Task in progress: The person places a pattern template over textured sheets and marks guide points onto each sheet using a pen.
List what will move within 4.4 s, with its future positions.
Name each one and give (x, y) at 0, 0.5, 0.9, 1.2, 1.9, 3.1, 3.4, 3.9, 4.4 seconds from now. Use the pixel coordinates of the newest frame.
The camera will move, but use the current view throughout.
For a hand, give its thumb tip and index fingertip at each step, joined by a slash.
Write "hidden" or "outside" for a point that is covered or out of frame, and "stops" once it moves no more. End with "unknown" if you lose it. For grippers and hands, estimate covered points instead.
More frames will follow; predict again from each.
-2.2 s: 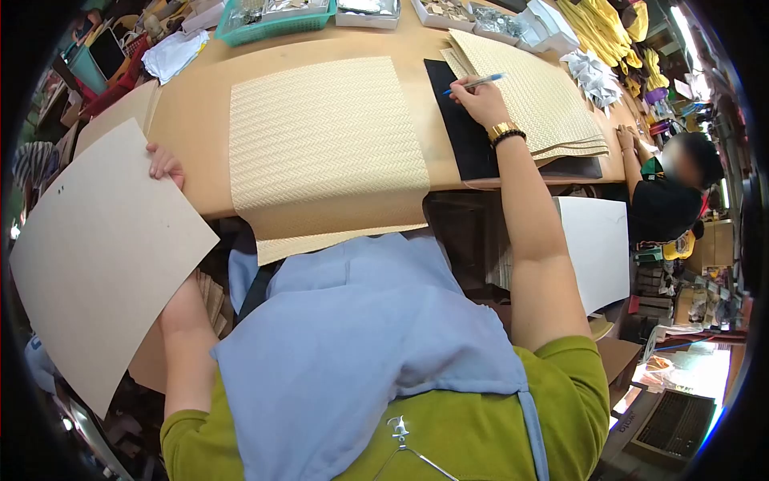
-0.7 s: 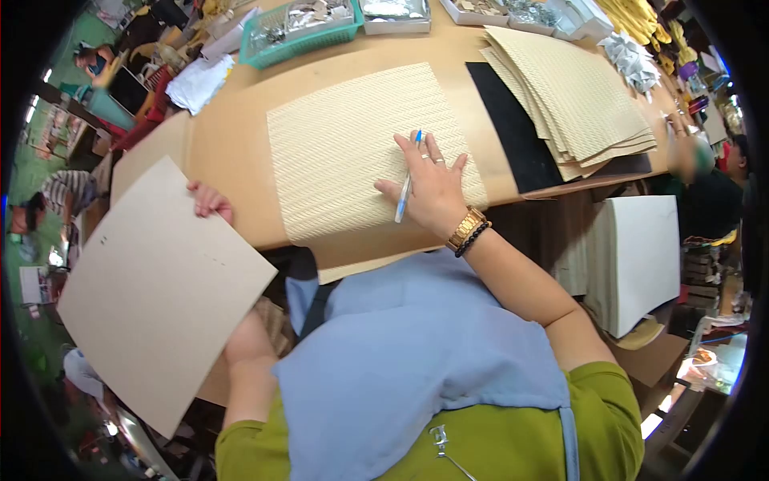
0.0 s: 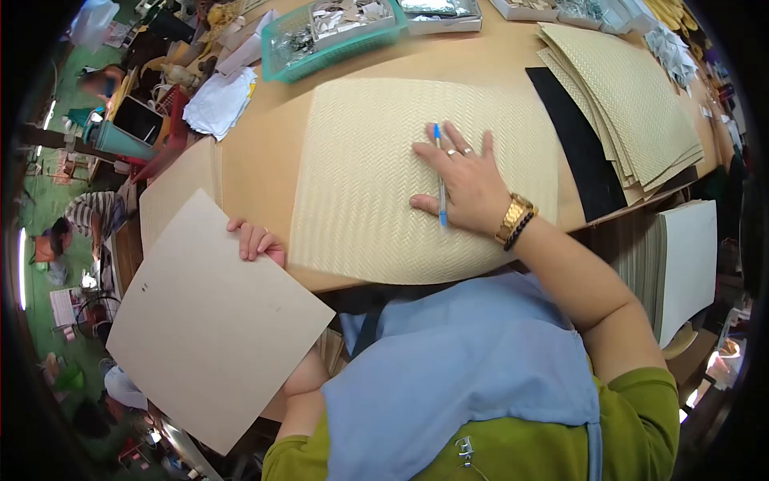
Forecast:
blue ballpoint pen: (441, 177) (433, 159) (432, 160) (431, 160) (449, 145) (535, 135) (535, 134) (532, 128) (511, 107)
cardboard pattern template: (214, 315) (209, 306) (208, 306) (208, 306) (162, 305) (415, 171) stops
cream woven-texture sheet: (425, 180) (412, 181) (411, 179) (411, 179) (410, 168) stops
left hand: (230, 235)/(230, 225) (230, 233)/(229, 227) (232, 230)/(231, 226) (232, 231)/(231, 224) (243, 221)/(250, 206) (307, 176)/(292, 164) (308, 173)/(278, 159) (307, 162)/(279, 150) (309, 162)/(283, 150)
right hand: (417, 201)/(423, 147) (414, 193)/(405, 141) (412, 194)/(404, 140) (412, 194)/(403, 140) (417, 163)/(415, 120) (504, 130)/(517, 94) (501, 132)/(514, 96) (498, 126)/(513, 95) (487, 115)/(492, 82)

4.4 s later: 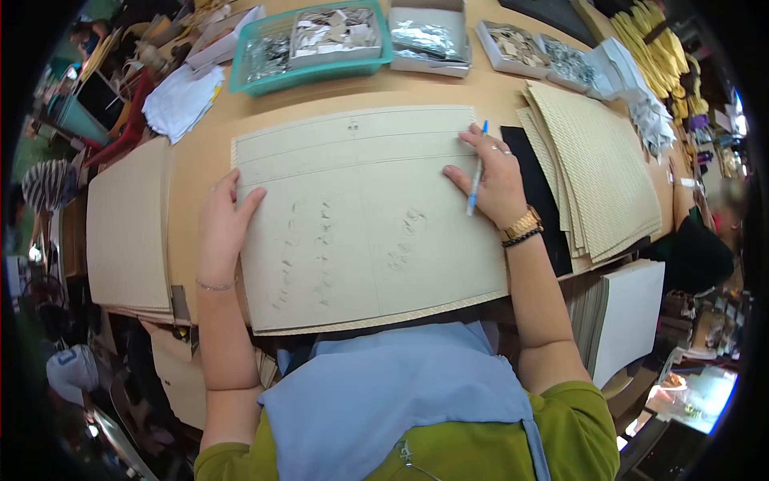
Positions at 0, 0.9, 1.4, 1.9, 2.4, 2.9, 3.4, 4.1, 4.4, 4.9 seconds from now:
blue ballpoint pen: (478, 170) (478, 167) (445, 117) (389, 104) (385, 103) (385, 104) (399, 101) (395, 106) stops
left hand: (260, 192)/(236, 172) (356, 193)/(335, 134) (350, 192)/(331, 137) stops
right hand: (451, 173)/(466, 140) (450, 169)/(464, 140) (407, 115)/(404, 105) (355, 120)/(362, 120) (352, 123)/(357, 121) (351, 122)/(357, 121) (365, 115)/(370, 115) (360, 122)/(366, 122) stops

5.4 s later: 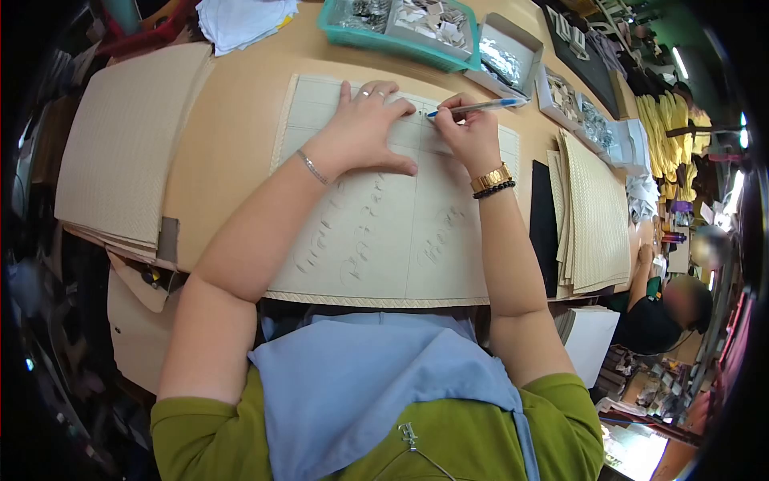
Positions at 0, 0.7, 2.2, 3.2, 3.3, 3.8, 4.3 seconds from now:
blue ballpoint pen: (476, 107) (498, 129) (494, 121) (487, 125) stops
cardboard pattern template: (413, 195) (414, 226) (415, 244) hidden hidden (416, 244) (416, 244)
left hand: (409, 171)/(407, 110) (412, 202)/(409, 133) (430, 203)/(412, 133) unknown
right hand: (441, 110)/(442, 111) (464, 121)/(462, 119) (462, 114)/(459, 115) (451, 118)/(451, 119) (447, 119)/(447, 120) (443, 120)/(443, 121) (451, 116)/(449, 117)

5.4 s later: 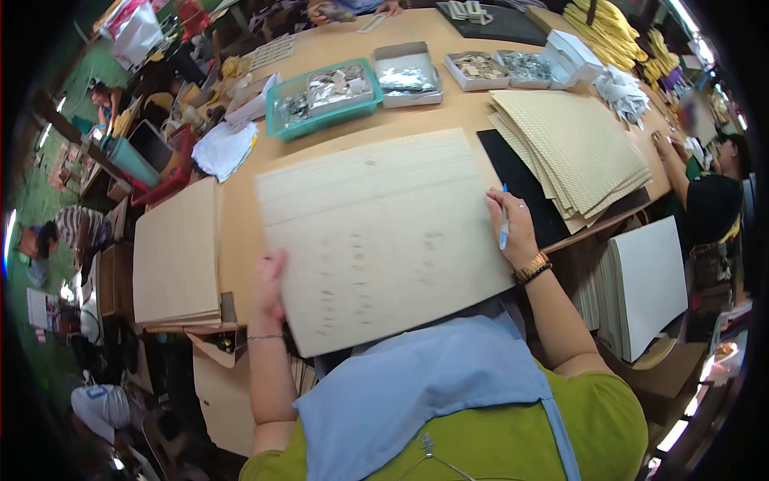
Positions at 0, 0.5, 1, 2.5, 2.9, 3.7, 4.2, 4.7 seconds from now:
blue ballpoint pen: (503, 216) (561, 153) (573, 168) (566, 200) (504, 204) (489, 154) (469, 149) (470, 147)
cardboard pattern template: (387, 240) (285, 181) (346, 197) (428, 202) (382, 204) stops
cream woven-texture sheet: (382, 222) (465, 176) (563, 138) stops
cream woven-texture sheet: (177, 255) (177, 255) (177, 255) (371, 213) (376, 214) (385, 208) stops
left hand: (281, 250)/(279, 237) (217, 257)/(233, 239) (239, 251)/(264, 231) (309, 193)/(291, 177) (303, 203)/(279, 182) stops
right hand: (483, 210)/(488, 194) (553, 136)/(549, 124) (542, 140)/(530, 136) (534, 182)/(529, 174) (478, 190)/(482, 169) (464, 149)/(469, 131) (448, 149)/(454, 131) (448, 149)/(453, 129)

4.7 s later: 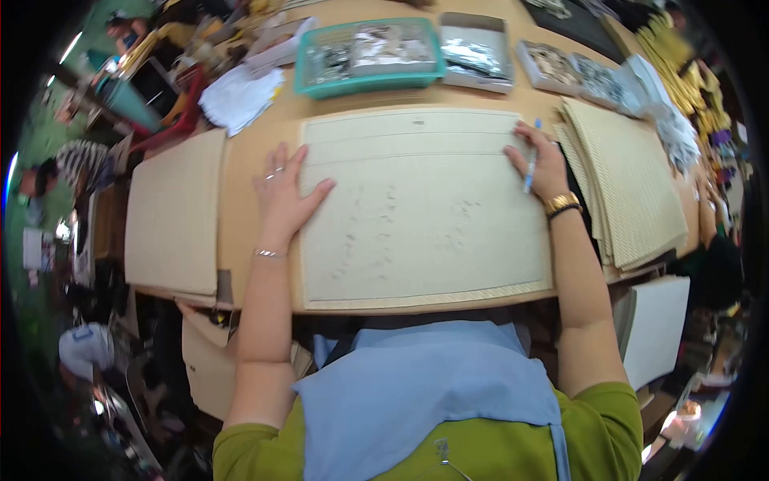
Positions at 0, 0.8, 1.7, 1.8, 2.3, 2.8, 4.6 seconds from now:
blue ballpoint pen: (532, 158) (532, 156) (447, 91) (443, 92) (438, 93) (429, 82) (441, 88)
left hand: (329, 186)/(300, 150) (409, 188)/(392, 134) unknown
right hand: (507, 152)/(518, 131) (507, 152)/(517, 133) (421, 108)/(428, 108) (419, 109)/(428, 109) (416, 112)/(424, 112) (412, 109)/(421, 109) (420, 109)/(428, 108)

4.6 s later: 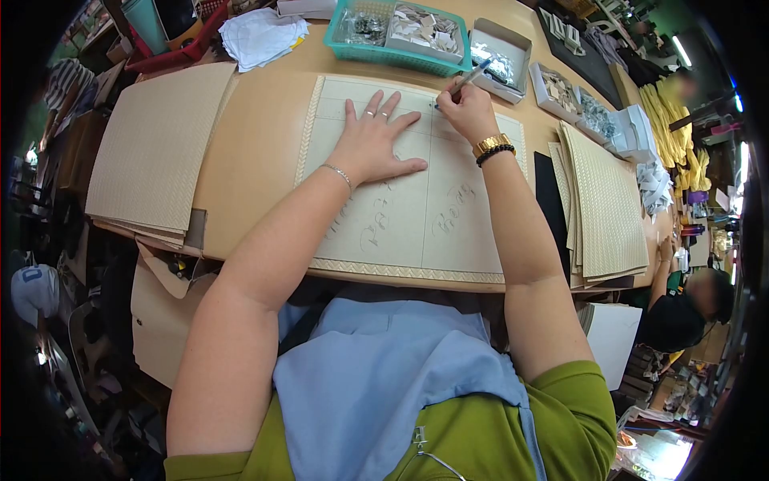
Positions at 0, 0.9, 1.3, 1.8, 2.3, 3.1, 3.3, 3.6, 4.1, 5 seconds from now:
blue ballpoint pen: (465, 81) (354, 259) (351, 263) (537, 272) (544, 283) (473, 277) (472, 280) (472, 279) (471, 275) (524, 263)
cardboard pattern template: hidden hidden (421, 193) (424, 188) (424, 188) (424, 190) hidden hidden hidden (418, 213)
right hand: (441, 93)/(446, 95) (333, 270)/(331, 264) (328, 269)/(323, 262) (507, 270)/(508, 269) (515, 276)/(518, 277) (441, 275)/(443, 274) (439, 276)/(441, 276) (441, 275)/(441, 275) (438, 273)/(441, 272) (503, 251)/(517, 236)

